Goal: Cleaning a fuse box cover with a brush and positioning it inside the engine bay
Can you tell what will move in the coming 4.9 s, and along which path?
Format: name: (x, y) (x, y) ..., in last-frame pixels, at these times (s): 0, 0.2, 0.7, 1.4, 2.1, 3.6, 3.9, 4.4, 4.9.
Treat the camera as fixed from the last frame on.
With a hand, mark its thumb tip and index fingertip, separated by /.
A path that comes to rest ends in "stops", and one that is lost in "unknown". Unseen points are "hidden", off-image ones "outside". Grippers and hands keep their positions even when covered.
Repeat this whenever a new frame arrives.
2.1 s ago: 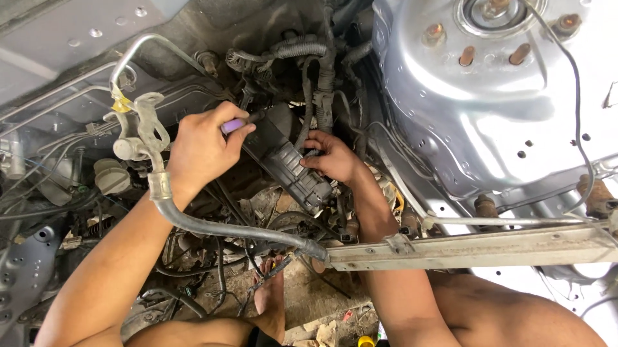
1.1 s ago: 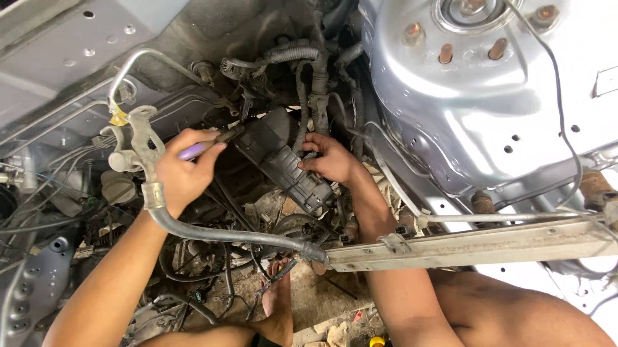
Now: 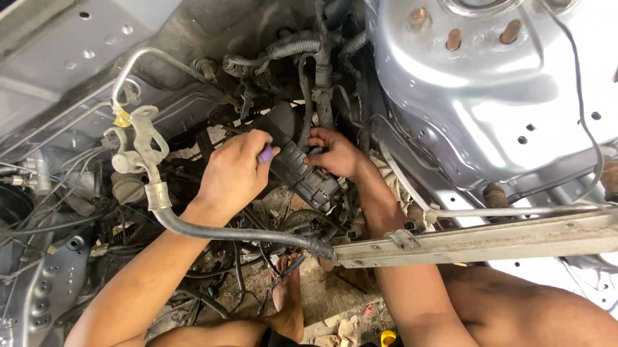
brush with purple-tipped handle: (266, 152) (261, 133) (266, 99) (249, 98) (255, 139) (230, 177) (256, 208) (267, 212) (262, 198)
left hand: (268, 150)/(264, 145) (280, 143)/(268, 125) (292, 104)/(269, 99) (275, 103)/(254, 101) (271, 146)/(264, 139) (273, 173)/(265, 166) (277, 193)/(267, 183) (281, 202)/(270, 198) (283, 198)/(279, 190)

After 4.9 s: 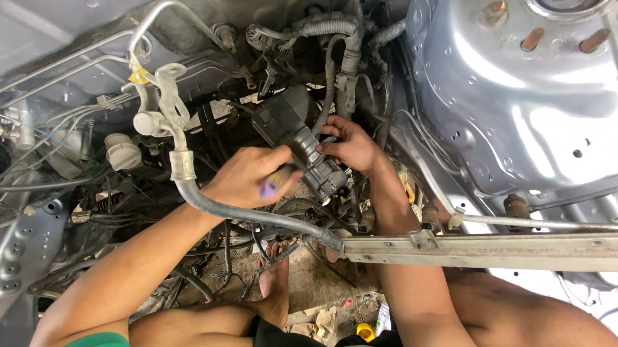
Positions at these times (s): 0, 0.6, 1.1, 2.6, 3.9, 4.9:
brush with purple-tipped handle: (276, 181) (292, 172) (274, 181) (262, 149) (311, 108) (292, 95)
left hand: (298, 184)/(295, 176) (306, 179)/(302, 176) (300, 184)/(297, 174) (293, 160)/(290, 153) (312, 107)/(316, 105) (297, 113)/(291, 109)
right hand: (320, 149)/(319, 124) (319, 149)/(319, 122) (317, 148)/(319, 122) (323, 122)/(318, 124) (327, 111)/(325, 117) (327, 109)/(324, 119)

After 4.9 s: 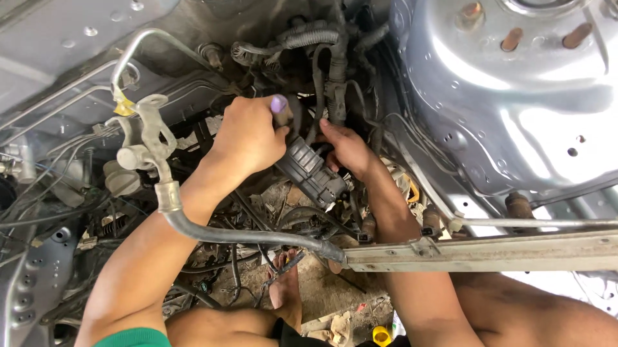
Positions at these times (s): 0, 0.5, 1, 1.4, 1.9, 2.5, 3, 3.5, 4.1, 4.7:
brush with purple-tipped handle: (281, 110) (290, 104) (291, 100) (306, 134) (294, 124) (285, 145) (309, 120) (304, 146) (308, 150) (316, 164)
left hand: (288, 126)/(281, 124) (301, 119)/(297, 107) (297, 136)/(287, 119) (305, 153)/(304, 140) (304, 137)/(292, 133) (313, 149)/(315, 136) (305, 149)/(307, 138) (304, 165)/(315, 154) (317, 154)/(323, 143) (318, 177)/(318, 173)

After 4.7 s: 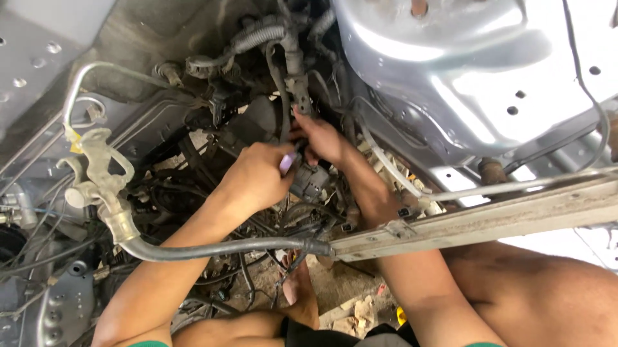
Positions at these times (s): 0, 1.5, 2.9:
brush with purple-tipped handle: (289, 161) (264, 158) (259, 150)
left hand: (293, 173)/(293, 170) (278, 147)/(280, 137) (268, 151)/(264, 140)

